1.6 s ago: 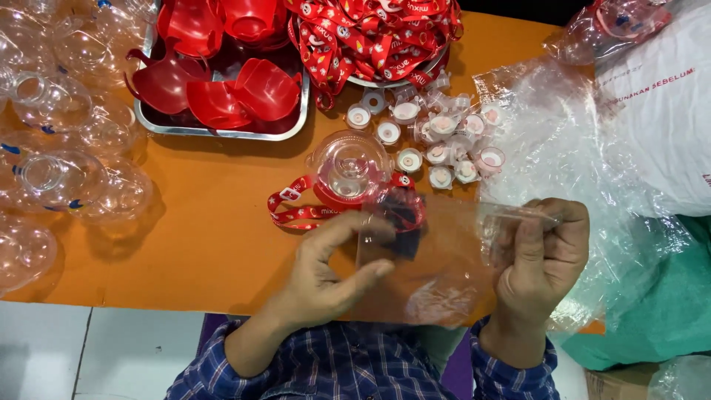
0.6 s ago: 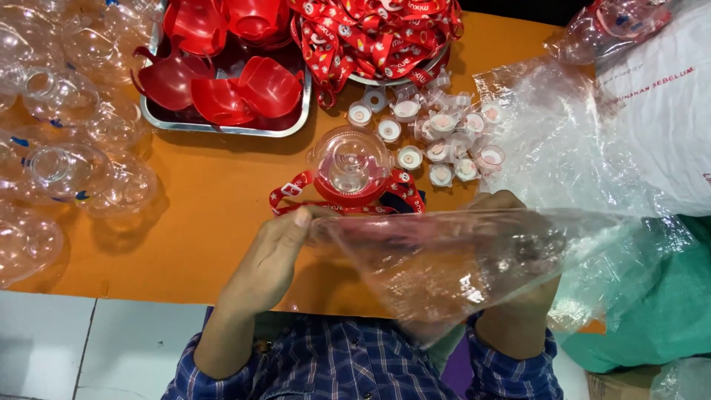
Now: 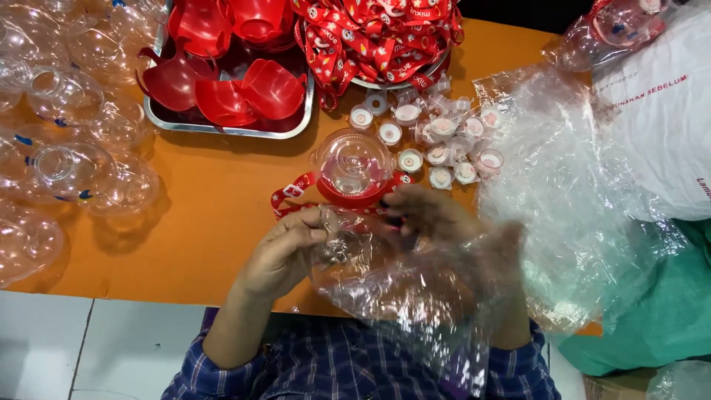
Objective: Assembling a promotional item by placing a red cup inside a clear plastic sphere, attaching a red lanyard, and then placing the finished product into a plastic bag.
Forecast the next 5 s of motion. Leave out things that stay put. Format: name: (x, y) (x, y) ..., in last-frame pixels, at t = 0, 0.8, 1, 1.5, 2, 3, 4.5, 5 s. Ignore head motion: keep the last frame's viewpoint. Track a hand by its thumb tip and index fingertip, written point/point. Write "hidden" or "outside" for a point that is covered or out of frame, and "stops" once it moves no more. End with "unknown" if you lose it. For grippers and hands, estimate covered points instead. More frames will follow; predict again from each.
clear plastic bag: (417, 294) (382, 322) (394, 316) (358, 145) (351, 97) (341, 88) (324, 96) (346, 106)
left hand: (324, 234)/(338, 239) (332, 217)/(342, 226) (321, 187)/(330, 199) (321, 141)/(316, 125) (321, 138)/(324, 137) (319, 135)/(335, 144) (340, 209)/(333, 172) (355, 212)/(342, 172)
right hand: (433, 225)/(396, 199) (395, 233)/(385, 233) (401, 195)/(398, 200) (374, 151)/(378, 165) (382, 129)/(385, 147) (382, 126)/(378, 142) (326, 212)/(354, 120) (350, 209)/(365, 138)

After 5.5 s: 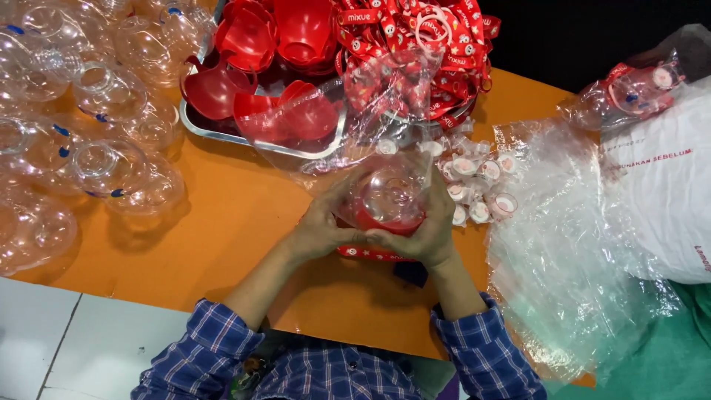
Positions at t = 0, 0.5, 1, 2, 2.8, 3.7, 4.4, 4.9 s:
clear plastic bag: (361, 136) (378, 146) (385, 162) (390, 191) (398, 186) (394, 171) (390, 249) (388, 230)
clear round bottle with red cup and lanyard: (387, 200) (384, 200) (388, 195) (387, 201) (394, 195) (388, 190) (387, 237) (388, 228)
left hand: (378, 239)/(373, 172) (383, 239)/(370, 171) (391, 236)/(381, 184) (400, 239)/(396, 193) (401, 240)/(391, 164) (397, 230)/(377, 164) (372, 245)/(369, 182) (303, 179)/(367, 183)
right hand: (367, 231)/(413, 159) (369, 232)/(409, 166) (378, 230)/(416, 171) (387, 239)/(422, 180) (390, 234)/(414, 175) (422, 207)/(424, 152) (410, 212)/(407, 216) (413, 207)/(409, 208)

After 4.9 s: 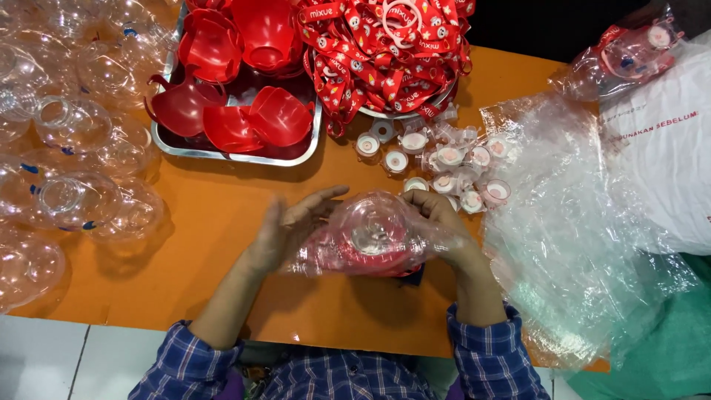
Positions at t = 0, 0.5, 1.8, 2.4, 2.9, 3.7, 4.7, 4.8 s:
clear plastic bag: (372, 237) (374, 250) (377, 238) (371, 232) (376, 231) (378, 264) (342, 267) (345, 278)
clear round bottle with red cup and lanyard: (374, 233) (374, 239) (372, 241) (369, 234) (372, 234) (373, 263) (342, 256) (342, 263)
left hand: (270, 198)/(345, 190) (347, 208)/(352, 225) (350, 226)/(345, 213) (330, 229)/(335, 192) (376, 274)/(354, 179) (352, 242)/(344, 201) (334, 272)/(344, 214) (321, 273)/(337, 220)
right hand: (395, 210)/(392, 211) (396, 203)/(389, 207) (381, 233)/(385, 208) (398, 225)/(402, 198) (362, 286)/(384, 202) (383, 323)/(385, 241) (364, 285)/(370, 206) (380, 286)/(383, 190)

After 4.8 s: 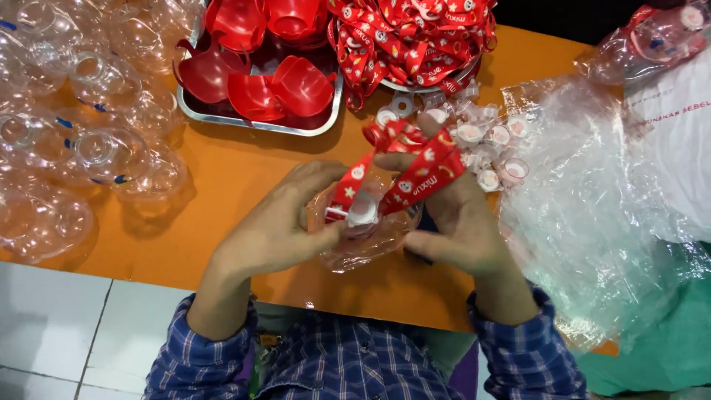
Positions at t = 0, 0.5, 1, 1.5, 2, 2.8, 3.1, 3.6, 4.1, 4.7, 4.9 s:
clear plastic bag: (367, 228) (365, 216) (371, 229) (362, 216) (371, 207) (366, 209) (364, 211) (358, 220) (362, 222) (373, 270) (373, 270)
clear round bottle with red cup and lanyard: (364, 213) (361, 220) (373, 222) (362, 222) (370, 210) (363, 211) (364, 214) (359, 224) (363, 224) (367, 244) (370, 246)
left hand: (342, 224)/(359, 175) (331, 181)/(348, 181) (341, 178)/(340, 181) (340, 181)/(344, 174) (336, 168)/(339, 163) (330, 237)/(340, 217) (313, 215)/(311, 230) (339, 245)/(328, 244) (364, 254)/(340, 238) (345, 225)/(364, 200) (351, 224)/(370, 201)
right hand: (401, 234)/(410, 140) (404, 284)/(434, 290) (399, 255)/(376, 194) (405, 183)/(392, 160) (423, 183)/(415, 166) (391, 229)/(394, 229) (400, 239)/(409, 243) (374, 256)/(356, 220) (420, 240)/(422, 211) (431, 238)/(420, 205) (421, 252)/(415, 199)

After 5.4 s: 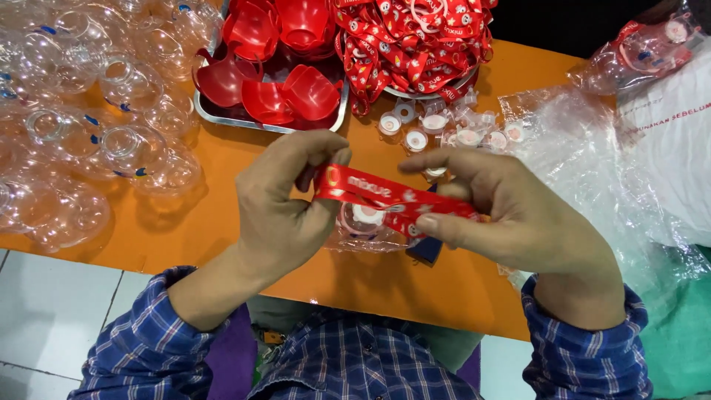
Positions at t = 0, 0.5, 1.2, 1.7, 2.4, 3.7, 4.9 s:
clear plastic bag: (372, 228) (372, 228) (372, 228) (384, 229) (386, 227) (378, 185) (397, 201)
clear round bottle with red cup and lanyard: (367, 219) (373, 214) (371, 213) (375, 216) (374, 216) (377, 188) (386, 193)
left hand: (337, 160)/(344, 157) (367, 188)/(350, 186) (368, 208)/(377, 177) (388, 196)/(384, 178) (381, 205)/(380, 157) (346, 196)/(329, 226) (378, 162)/(368, 152)
right hand: (427, 218)/(401, 170) (465, 152)/(487, 132) (466, 142)/(468, 116) (458, 167)/(477, 134) (444, 156)/(449, 125) (384, 187)/(395, 207) (430, 107)/(425, 83)

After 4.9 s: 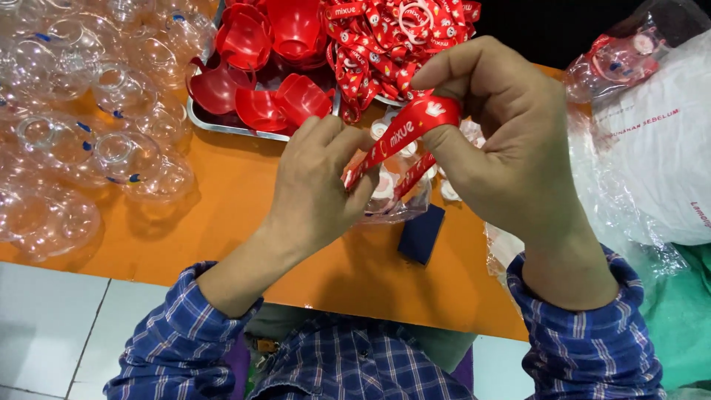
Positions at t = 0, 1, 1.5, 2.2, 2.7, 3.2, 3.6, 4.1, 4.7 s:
clear plastic bag: (392, 198) (399, 192) (398, 189) (394, 196) (394, 199) (388, 201) (387, 201) (398, 181) (390, 182)
clear round bottle with red cup and lanyard: (381, 192) (389, 190) (389, 191) (388, 192) (387, 192) (386, 194) (385, 194) (394, 185) (388, 187)
left hand: (373, 164)/(363, 154) (430, 182)/(375, 168) (390, 178)/(379, 171) (373, 182)/(379, 180) (388, 176)/(387, 183) (384, 180)/(394, 175) (385, 186)/(390, 181) (385, 185)/(399, 115) (380, 178)/(384, 163)
right hand: (422, 109)/(418, 87) (431, 106)/(430, 87) (424, 123)/(434, 105) (476, 112)/(458, 101) (518, 118)/(443, 116) (438, 150)/(394, 140) (410, 167)/(394, 149) (425, 166)/(415, 125) (398, 173)/(400, 150)

